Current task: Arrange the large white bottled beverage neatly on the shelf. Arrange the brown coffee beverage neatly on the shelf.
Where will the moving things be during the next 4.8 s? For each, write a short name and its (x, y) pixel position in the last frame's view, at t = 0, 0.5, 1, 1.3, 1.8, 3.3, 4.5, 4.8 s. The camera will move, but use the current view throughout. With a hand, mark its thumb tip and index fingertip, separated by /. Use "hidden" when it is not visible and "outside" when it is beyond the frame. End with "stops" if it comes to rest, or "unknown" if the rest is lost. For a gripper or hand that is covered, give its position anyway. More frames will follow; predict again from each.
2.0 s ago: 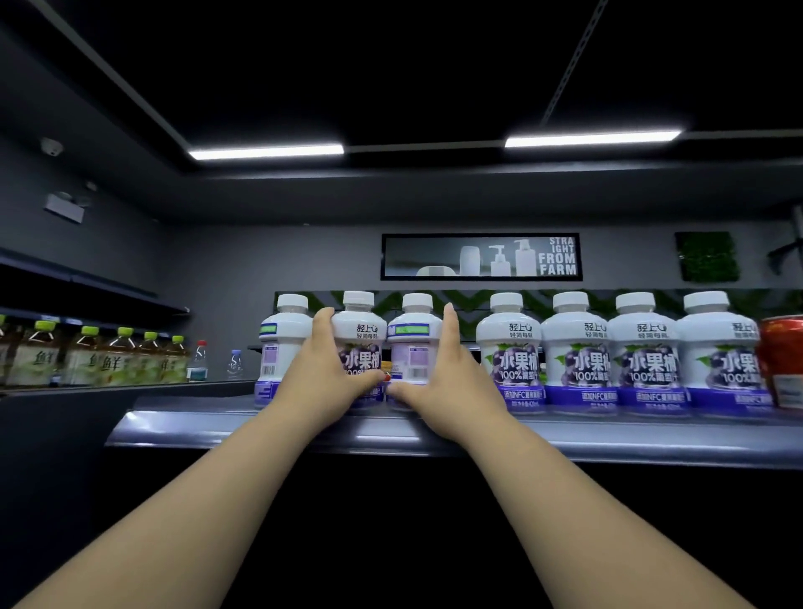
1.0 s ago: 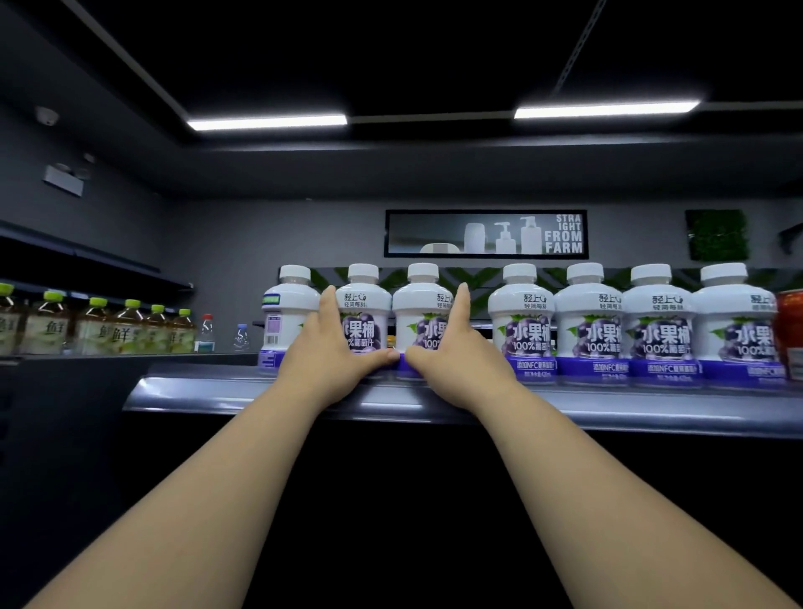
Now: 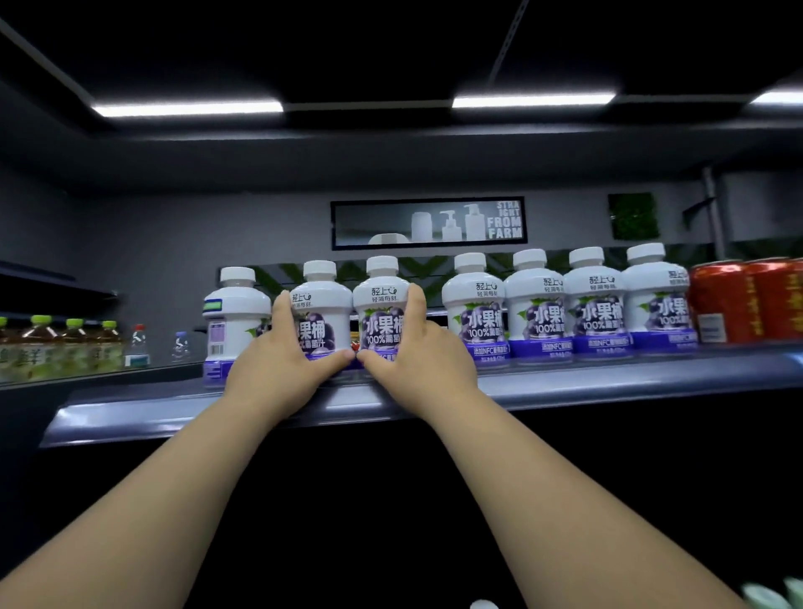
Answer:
large white bottle with purple label: (233, 326) (233, 326) (233, 326) (236, 324) (277, 321) (264, 320) hidden hidden
large white bottle with purple label: (381, 311) (397, 313) (406, 308) (406, 308) (406, 308) (406, 308) hidden hidden
left hand: (351, 351)/(288, 289) (369, 351)/(315, 307) (296, 342)/(263, 293) (269, 356)/(203, 318) (303, 347)/(264, 326) (274, 337)/(238, 278) outside outside
right hand: (359, 349)/(416, 278) (379, 345)/(430, 283) (303, 350)/(325, 288) (293, 360)/(316, 298) (310, 346)/(363, 287) (305, 353)/(342, 297) outside outside

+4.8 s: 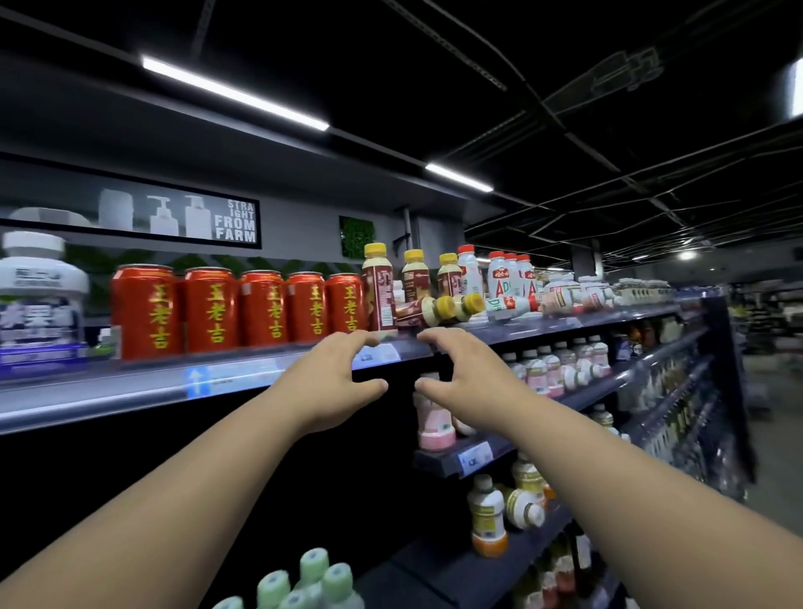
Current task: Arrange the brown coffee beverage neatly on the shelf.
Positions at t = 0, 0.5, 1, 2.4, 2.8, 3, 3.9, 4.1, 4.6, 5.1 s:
brown Costa coffee bottle: (420, 313) (426, 312) (426, 298) (402, 297) (403, 296) (403, 296) (413, 296) (414, 295) (419, 295) (426, 265)
brown Costa coffee bottle: (415, 280) (415, 280) (415, 280) (415, 280) (415, 280) (415, 280) (429, 296) (430, 296) (432, 295) (448, 291)
left hand: (387, 381)/(381, 338) (435, 323)/(430, 293) (400, 285)/(389, 257) (395, 273)/(367, 237) (395, 273)/(367, 235) (406, 270)/(383, 229) (421, 284)/(413, 256) (418, 284)/(412, 255) (417, 285)/(411, 253) (441, 302)/(430, 263)
right hand: (415, 378)/(416, 332) (439, 329)/(428, 298) (427, 283)/(416, 258) (398, 245)/(392, 248) (398, 246)/(398, 246) (412, 244)/(398, 239) (420, 281)/(411, 250) (420, 283)/(412, 249) (421, 281)/(413, 247) (469, 296)/(441, 273)

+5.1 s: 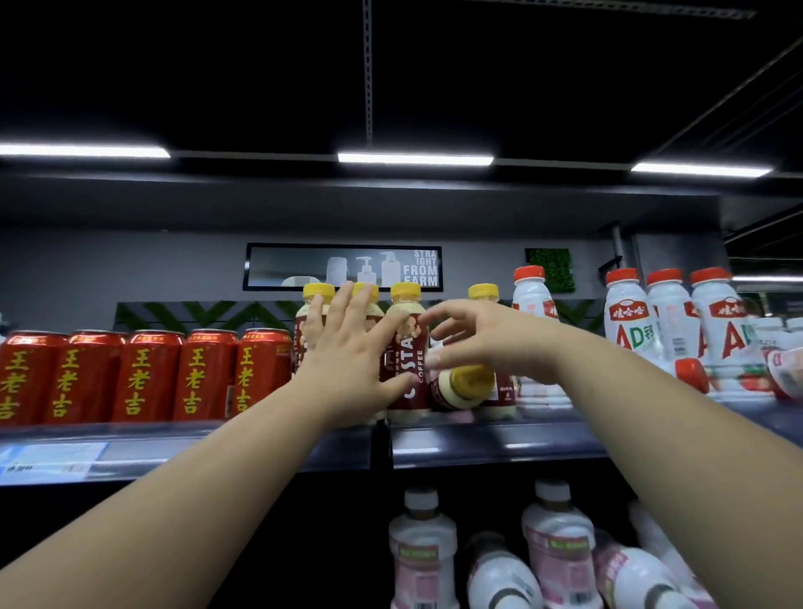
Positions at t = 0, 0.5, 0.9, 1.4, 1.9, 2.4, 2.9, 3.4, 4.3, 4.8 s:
brown Costa coffee bottle: (406, 352) (417, 333) (411, 350) (414, 328) (406, 340) stops
brown Costa coffee bottle: (460, 384) (457, 354) (451, 351) (451, 356) (454, 335) (451, 345) stops
brown Costa coffee bottle: (492, 370) (492, 370) (492, 370) (492, 370) (492, 370) (492, 370) (492, 370) (495, 343) stops
white AD calcium milk bottle: (536, 320) (536, 320) (536, 320) (536, 320) (533, 325) (539, 337) (545, 321) (550, 335) stops
left hand: (418, 369)/(406, 303) (462, 351)/(442, 319) (433, 359)/(425, 307) (450, 356)/(435, 296) (496, 383)/(477, 325) (517, 394)/(501, 333) (473, 401)/(463, 357) (469, 395)/(466, 371) (461, 393)/(454, 354) (458, 387)/(437, 330)
right hand: (421, 364)/(412, 320) (446, 355)/(440, 321) (444, 283)/(444, 278) (430, 279)/(452, 281) (506, 341)/(518, 291) (531, 366)/(558, 303) (506, 366)/(520, 314) (480, 371)/(512, 314) (480, 377)/(525, 319) (489, 380)/(535, 313)

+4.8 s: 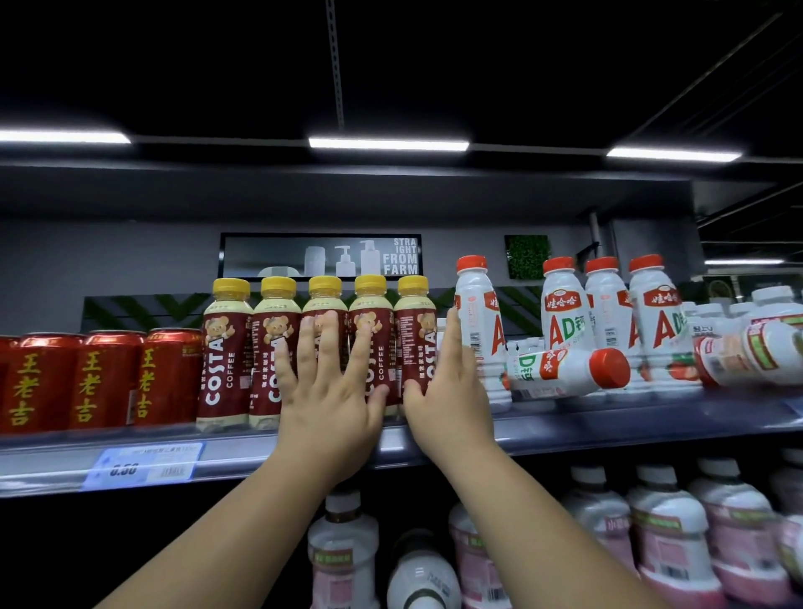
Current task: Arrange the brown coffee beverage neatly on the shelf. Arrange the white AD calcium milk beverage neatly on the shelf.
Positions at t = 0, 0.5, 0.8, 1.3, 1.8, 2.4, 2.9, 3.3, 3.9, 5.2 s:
brown Costa coffee bottle: (417, 342) (420, 339) (418, 340) (428, 326) stops
white AD calcium milk bottle: (565, 372) (565, 372) (565, 372) (565, 372) (637, 368) (615, 322) (580, 318) (568, 318) stops
left hand: (379, 384)/(359, 325) (380, 383)/(359, 324) (380, 384)/(358, 326) (407, 399)/(390, 340) (578, 405)/(554, 340) (572, 285)/(537, 273) (521, 350)/(486, 293) (522, 358)/(473, 291) (522, 366)/(471, 298) (518, 350)/(466, 273)
right hand: (411, 376)/(457, 306) (411, 382)/(456, 316) (411, 382)/(456, 318) (457, 381)/(471, 330) (594, 392)/(593, 333) (546, 358)/(564, 294) (528, 327)/(561, 296) (528, 338)/(562, 293) (528, 354)/(561, 311) (528, 356)/(576, 334)

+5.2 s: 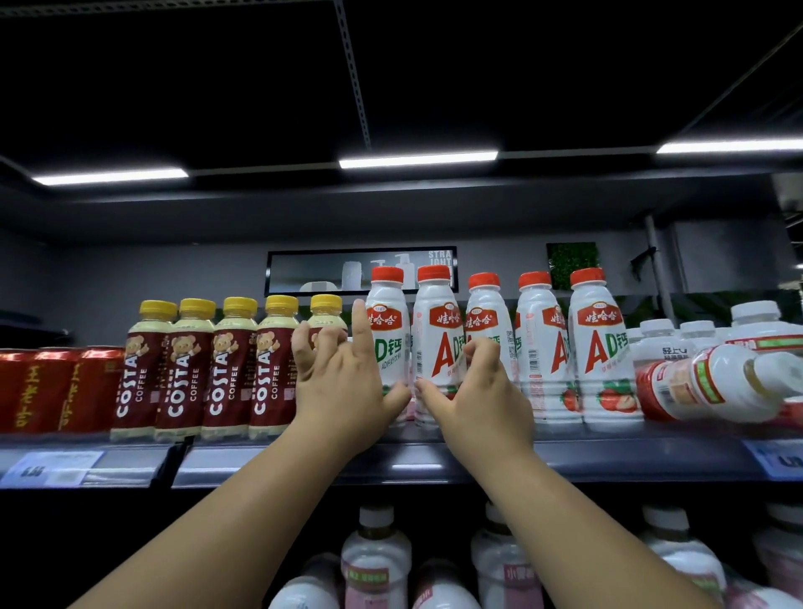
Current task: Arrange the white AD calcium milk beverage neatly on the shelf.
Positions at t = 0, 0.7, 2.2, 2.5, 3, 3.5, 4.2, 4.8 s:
white AD calcium milk bottle: (388, 342) (377, 356) (371, 358) (373, 376) stops
white AD calcium milk bottle: (438, 342) (438, 356) (432, 360) (432, 358) (430, 360) (427, 361) (424, 359) (428, 373)
white AD calcium milk bottle: (488, 326) (488, 326) (488, 326) (488, 326) (488, 326) (492, 360) (478, 356) (486, 361)
left hand: (410, 373)/(350, 293) (401, 340)/(368, 262) (392, 291)/(395, 270) (438, 289)/(434, 258) (458, 279)/(436, 271) (449, 295)/(433, 279) (438, 292)/(437, 281) (481, 299)/(487, 262)
right hand: (417, 379)/(467, 356) (423, 302)/(430, 276) (407, 324)/(399, 279) (465, 315)/(456, 262) (492, 299)/(491, 257) (455, 324)/(455, 272) (462, 314)/(448, 272) (482, 323)/(460, 273)

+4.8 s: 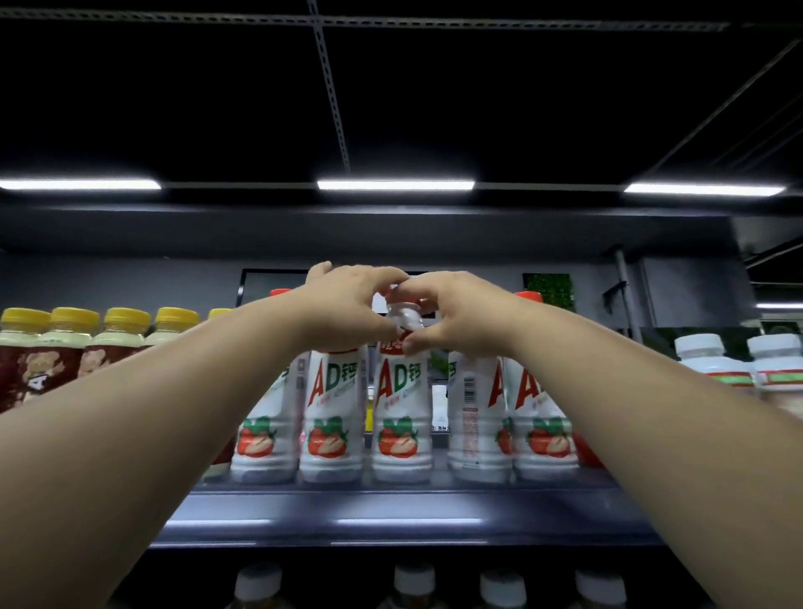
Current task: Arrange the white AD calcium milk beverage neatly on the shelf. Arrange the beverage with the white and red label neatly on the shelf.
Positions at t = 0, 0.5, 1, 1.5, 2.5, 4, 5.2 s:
white AD calcium milk bottle: (479, 404) (479, 404) (479, 404) (479, 404) (464, 393) (511, 400) (511, 400)
white AD calcium milk bottle: (543, 408) (543, 408) (543, 408) (543, 408) (528, 386) (610, 405) (610, 405)
wide white bottle with red label: (680, 411) (680, 411) (680, 411) (680, 411) (680, 411) (680, 411) (706, 411)
left hand: (401, 320)/(413, 279) (414, 308)/(401, 296) (397, 285)/(386, 287) (472, 313)/(458, 278) (472, 359)/(480, 301) (613, 416)/(609, 314) (655, 430)/(606, 371)
right hand: (399, 347)/(382, 290) (405, 328)/(388, 287) (394, 339)/(371, 286) (493, 322)/(490, 258) (510, 376)/(505, 280) (628, 375)/(605, 326) (673, 430)/(657, 352)

